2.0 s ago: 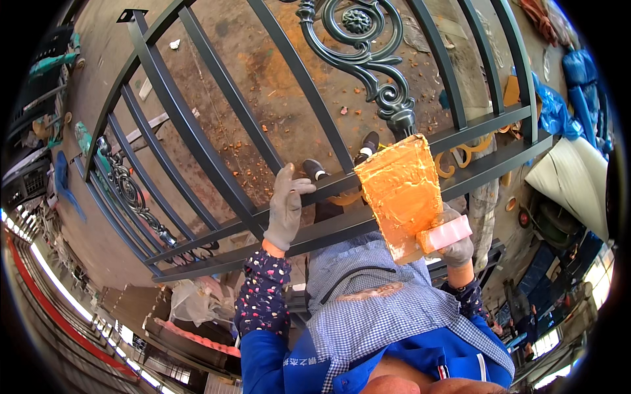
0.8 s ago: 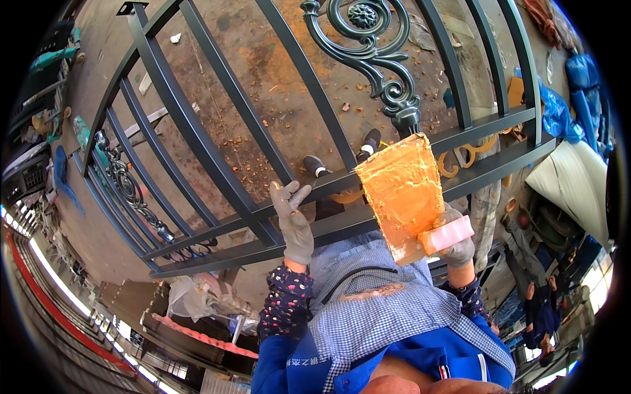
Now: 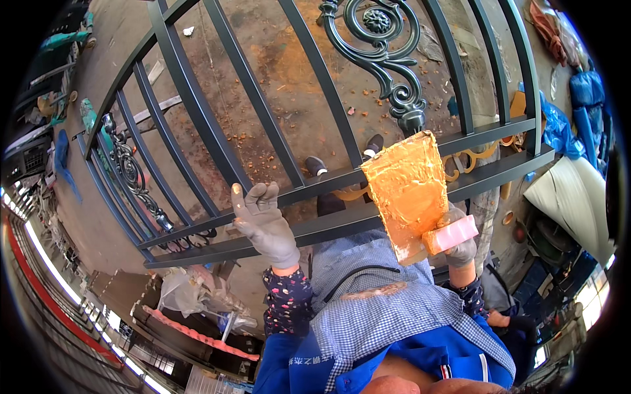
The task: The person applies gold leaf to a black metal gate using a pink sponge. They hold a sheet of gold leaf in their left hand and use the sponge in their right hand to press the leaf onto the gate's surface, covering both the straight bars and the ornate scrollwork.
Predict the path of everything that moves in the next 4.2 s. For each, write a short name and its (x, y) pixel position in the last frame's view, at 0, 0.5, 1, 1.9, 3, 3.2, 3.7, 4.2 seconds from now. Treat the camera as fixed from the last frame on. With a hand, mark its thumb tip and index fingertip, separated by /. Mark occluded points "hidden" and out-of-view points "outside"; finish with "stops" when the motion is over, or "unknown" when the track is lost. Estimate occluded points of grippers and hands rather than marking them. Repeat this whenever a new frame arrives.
gold-coated cardboard sheet: (408, 193) (413, 193) (418, 195) (397, 248) (376, 334) (380, 321) (364, 306) (311, 300)
pink sponge: (452, 234) (454, 233) (458, 234) (427, 292) (422, 340) (430, 341) (382, 335) (337, 311)
left hand: (236, 225)/(243, 183) (250, 189)/(285, 177) (283, 177)/(301, 179) (320, 266)/(351, 243) (374, 342)/(376, 325) (380, 334)/(383, 322) (365, 320)/(370, 307) (319, 316)/(322, 300)
right hand: (448, 258)/(434, 217) (452, 255)/(441, 219) (456, 256)/(446, 220) (414, 314)/(424, 270) (416, 354)/(416, 324) (420, 346)/(428, 338) (395, 334)/(384, 338) (465, 260)/(457, 256)

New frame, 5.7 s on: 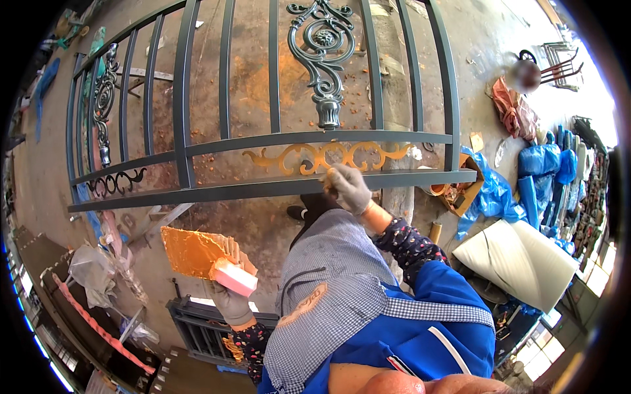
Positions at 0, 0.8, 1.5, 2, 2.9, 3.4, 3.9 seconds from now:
gold-coated cardboard sheet: (204, 254) (203, 258) (204, 292) (200, 301) (206, 299) (199, 308) (199, 302)
pink sponge: (234, 278) (237, 279) (232, 304) (226, 314) (232, 311) (227, 319) (226, 314)
left hand: (215, 281)/(218, 263) (219, 280)/(217, 264) (217, 308)/(217, 290) (228, 305)/(217, 303) (227, 315)/(218, 303) (216, 320)/(213, 306) (215, 317)/(212, 301)
right hand: (329, 172)/(327, 180) (344, 136)/(356, 144) (370, 119)/(366, 139) (316, 107)/(325, 86) (301, 112)/(303, 86) (312, 99)/(312, 73) (289, 112)/(289, 88)

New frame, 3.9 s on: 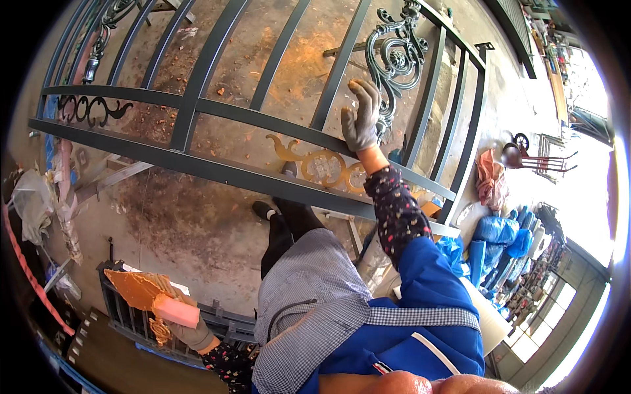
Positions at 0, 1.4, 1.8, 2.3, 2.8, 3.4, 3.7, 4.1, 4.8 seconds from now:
gold-coated cardboard sheet: (145, 292) (175, 325) (177, 325) (172, 333) (170, 327) (169, 325) stops
pink sponge: (175, 311) (206, 337) (208, 337) (203, 341) (201, 335) stops
left hand: (162, 313)/(161, 293) (205, 335)/(194, 327) (202, 337)/(195, 326) (191, 349)/(185, 331) (193, 341)/(183, 327) (189, 342)/(181, 325) (190, 336)/(182, 319) (185, 343)/(178, 322) (185, 338)/(180, 321)
right hand: (341, 110)/(350, 85) (218, 114)/(191, 163) (211, 133)/(203, 187) (198, 251)/(213, 283) (246, 228)/(237, 220) (233, 197)/(233, 183) (244, 207)/(244, 193) (239, 197)/(243, 186) (246, 198)/(247, 182)

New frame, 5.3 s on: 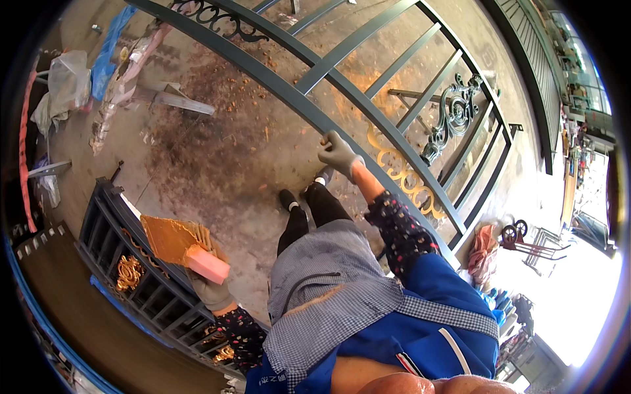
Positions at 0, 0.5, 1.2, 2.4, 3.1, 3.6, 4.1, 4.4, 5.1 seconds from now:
gold-coated cardboard sheet: (178, 241) (177, 249) (196, 223) (242, 157) (224, 166) (215, 172) (173, 189) (150, 200) (188, 178)
pink sponge: (207, 264) (206, 268) (223, 248) (265, 208) (242, 222) (261, 202) (244, 165) (200, 169) (255, 158)
left hand: (195, 268)/(191, 252) (187, 275)/(187, 256) (202, 253)/(204, 232) (246, 194)/(250, 182) (226, 203)/(240, 190) (214, 205)/(229, 194) (161, 222)/(175, 195) (138, 235)/(153, 204) (175, 215)/(192, 188)
right hand: (317, 153)/(322, 144) (317, 151)/(321, 142) (311, 237)/(309, 214) (268, 233)/(272, 215) (240, 240)/(255, 211) (274, 224)/(270, 187) (257, 167)/(258, 141) (222, 159)/(209, 148) (264, 170)/(262, 126)

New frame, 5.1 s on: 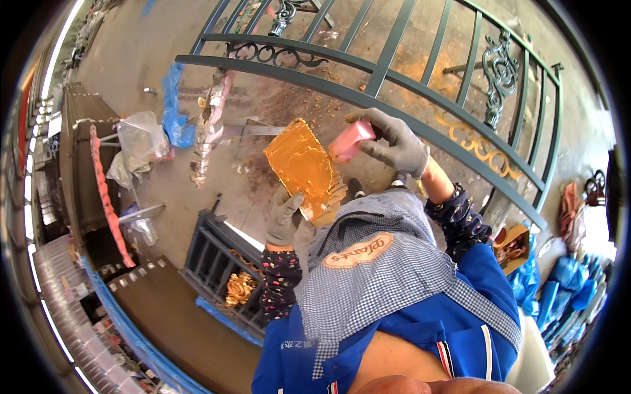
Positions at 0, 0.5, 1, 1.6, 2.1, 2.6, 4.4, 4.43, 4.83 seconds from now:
gold-coated cardboard sheet: (304, 169) (325, 166) (331, 161) (343, 158) (318, 164) (271, 171) (241, 150) (242, 150) (250, 151)
pink sponge: (351, 141) (343, 146) (358, 157) (380, 181) (458, 140) (445, 117) (442, 118) stops
left hand: (299, 196)/(307, 177) (320, 191)/(331, 172) (331, 185)/(339, 172) (342, 182)/(349, 172) (319, 186)/(323, 172) (277, 189)/(279, 177) (243, 166)/(251, 157) (243, 166)/(251, 158) (254, 167)/(260, 159)
right hand: (359, 147)/(349, 120) (349, 156)/(330, 127) (362, 170)/(352, 147) (376, 195)/(381, 168) (461, 141)/(461, 133) (440, 120)/(452, 114) (439, 121)/(450, 115) (439, 123)/(449, 116) (443, 129)/(448, 118)

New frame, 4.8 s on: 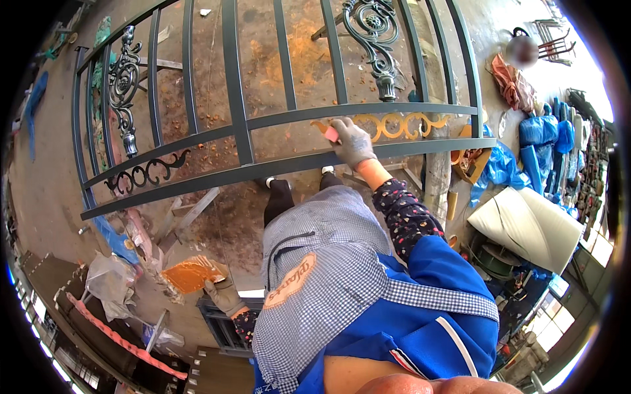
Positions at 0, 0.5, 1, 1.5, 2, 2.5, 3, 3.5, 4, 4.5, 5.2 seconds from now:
gold-coated cardboard sheet: (192, 274) (205, 277) (205, 279) (200, 278) (201, 281) (206, 279) (226, 282) (237, 282) (222, 276) (194, 267) (181, 268)
pink sponge: (332, 134) (350, 123) (343, 118) (340, 117) (350, 115) (356, 140) (364, 144) (358, 123) (355, 122) (346, 120) (365, 123)
left hand: (205, 285)/(204, 272) (218, 286)/(218, 275) (218, 288)/(216, 277) (214, 287)/(210, 277) (215, 291)/(211, 280) (219, 290)/(219, 279) (241, 291)/(238, 280) (252, 292)/(248, 280) (235, 287)/(234, 277) (204, 279)/(205, 269) (193, 279)/(194, 267)
right hand: (335, 140)/(335, 126) (344, 131)/(353, 118) (335, 123)/(349, 112) (332, 122)/(347, 112) (343, 119)/(357, 112) (361, 142)/(355, 130) (370, 143)/(359, 139) (356, 130)/(361, 115) (348, 128)/(360, 115) (336, 123)/(352, 115) (352, 124)/(370, 121)

